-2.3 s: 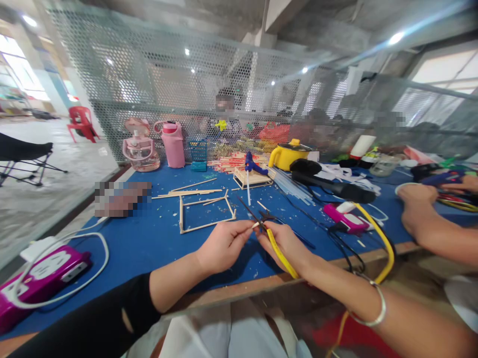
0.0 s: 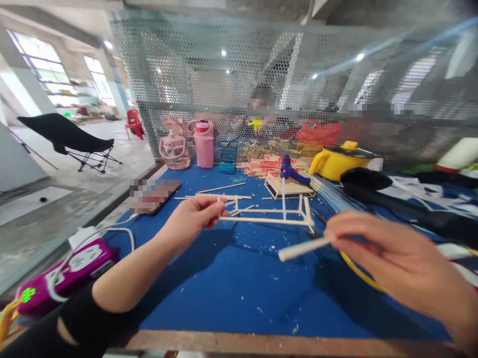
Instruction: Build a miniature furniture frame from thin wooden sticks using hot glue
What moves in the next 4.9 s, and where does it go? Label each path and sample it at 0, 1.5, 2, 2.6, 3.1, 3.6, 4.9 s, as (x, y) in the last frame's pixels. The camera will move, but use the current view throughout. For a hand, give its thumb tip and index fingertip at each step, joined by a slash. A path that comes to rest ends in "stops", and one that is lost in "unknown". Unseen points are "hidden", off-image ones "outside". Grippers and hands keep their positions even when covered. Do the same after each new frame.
thin wooden stick: (308, 247) (255, 227) (258, 223) (259, 225) (260, 225) (260, 226) (270, 217)
wooden stick frame: (267, 212) (256, 216) (258, 214) (258, 216) (259, 213) (258, 211) (269, 198)
left hand: (227, 203)/(227, 206) (226, 214)/(220, 220) (229, 216)/(229, 212) (230, 220)/(230, 217) (231, 220)/(226, 225) (233, 221)/(226, 226) (223, 214)/(222, 204)
right hand: (326, 239)/(319, 239) (293, 225)/(289, 201) (288, 212)/(290, 198) (288, 211)/(293, 196) (297, 211)/(298, 196) (292, 210)/(298, 201) (308, 214)/(319, 199)

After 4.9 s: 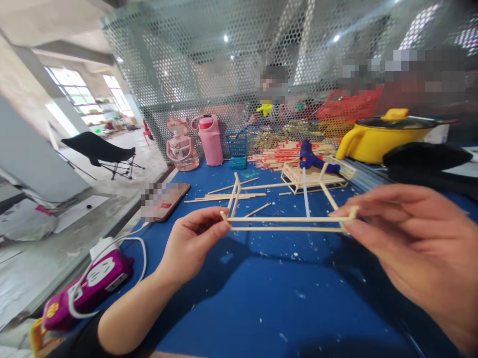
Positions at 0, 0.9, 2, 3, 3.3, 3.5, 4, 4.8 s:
thin wooden stick: (288, 229) (284, 237) (275, 243) (264, 245) stops
wooden stick frame: (284, 204) (280, 224) (272, 224) (258, 201) (251, 193) (261, 200) (270, 225) (263, 216)
blue hot glue gun: (314, 161) (314, 161) (314, 161) (346, 128) (362, 111) (421, 126) (361, 177) (351, 179)
left hand: (230, 225)/(227, 212) (237, 223)/(239, 229) (239, 228)/(237, 224) (237, 226)/(233, 209) (231, 216)/(226, 200) (228, 213)/(225, 197) (226, 207)/(228, 207) (225, 189)/(225, 187)
right hand: (343, 222)/(361, 200) (328, 215)/(336, 198) (319, 232)/(314, 211) unknown

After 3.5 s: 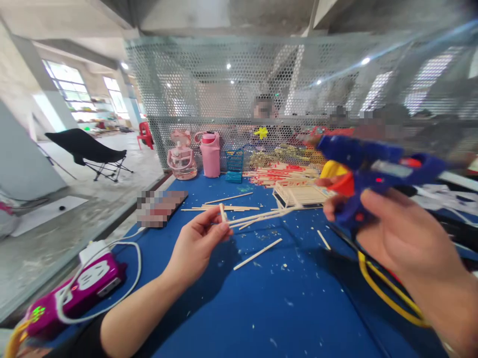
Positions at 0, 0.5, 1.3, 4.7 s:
wooden stick frame: (258, 212) (265, 235) (259, 227) (225, 199)
blue hot glue gun: (370, 169) (335, 201) (333, 199) hidden
left hand: (231, 221)/(227, 208) (228, 216)/(227, 216) (228, 200)/(226, 198) (209, 217)/(208, 213)
right hand: (354, 186)/(343, 182) (326, 210)/(322, 218) (323, 216)/(313, 230) unknown

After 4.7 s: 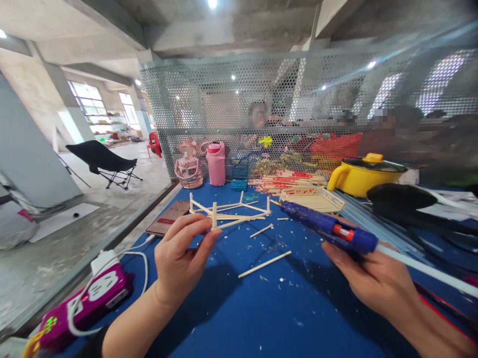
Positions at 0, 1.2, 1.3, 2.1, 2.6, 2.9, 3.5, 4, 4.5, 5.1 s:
thin wooden stick: (265, 264) (265, 264) (265, 264) (265, 264) (265, 264) (265, 264) (265, 264) (264, 266) (267, 276) (277, 249)
wooden stick frame: (230, 211) (230, 211) (230, 212) (230, 211) (231, 212) (231, 212) (244, 214) (250, 217) (268, 229) (277, 250)
blue hot glue gun: hidden (316, 225) (315, 225) (319, 225) (320, 224) (320, 225) (331, 208) (323, 219) stops
left hand: (214, 229)/(213, 225) (221, 242)/(220, 239) (220, 243)/(220, 239) (220, 245)/(222, 241) (221, 245)/(223, 241) (221, 245)/(223, 241) (217, 223)/(215, 220) (218, 221)/(218, 221) (232, 230)/(229, 230) (244, 246)/(239, 228)

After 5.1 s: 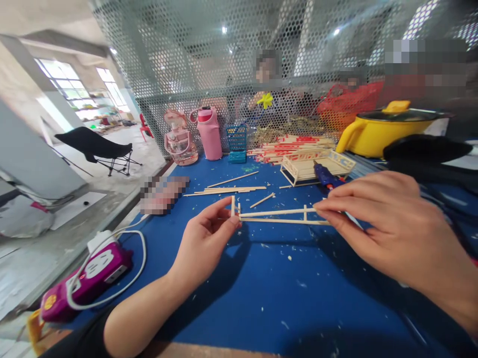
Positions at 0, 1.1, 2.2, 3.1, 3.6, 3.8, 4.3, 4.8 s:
thin wooden stick: (278, 213) (273, 208) (301, 245) (320, 243) (320, 242) (319, 241) (313, 235) (281, 226)
wooden stick frame: (279, 217) (273, 214) (284, 234) (282, 226) (283, 225) (282, 224) (302, 228) (278, 227)
left hand: (241, 215)/(236, 198) (243, 216)/(236, 198) (248, 252)/(217, 208) (298, 244)/(304, 245) (294, 246)/(302, 245) (294, 244)/(303, 243) (301, 240)/(304, 217) (240, 246)/(222, 210)
right hand: (323, 209)/(319, 213) (313, 210)/(307, 212) (336, 239)/(334, 239) (329, 243)/(328, 241) (329, 244)/(327, 243) (327, 243)/(327, 242) (331, 238)/(330, 237) (332, 230)/(329, 233)

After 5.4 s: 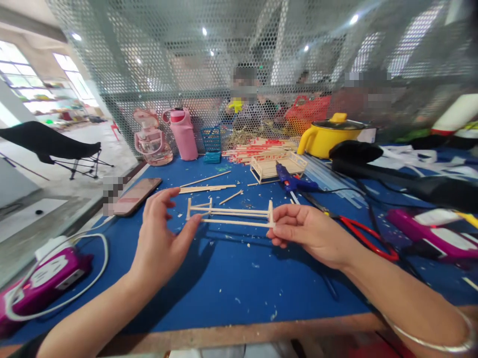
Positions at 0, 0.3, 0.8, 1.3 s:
thin wooden stick: (229, 211) (236, 206) (237, 199) (241, 236)
wooden stick frame: (230, 214) (236, 212) (238, 212) (243, 230)
left hand: (201, 217)/(186, 194) (228, 213)/(217, 175) (197, 217)/(189, 203) (208, 240)/(221, 218)
right hand: (270, 229)/(272, 223) (271, 227)/(273, 225) (281, 220)/(281, 222) (287, 229)/(285, 215)

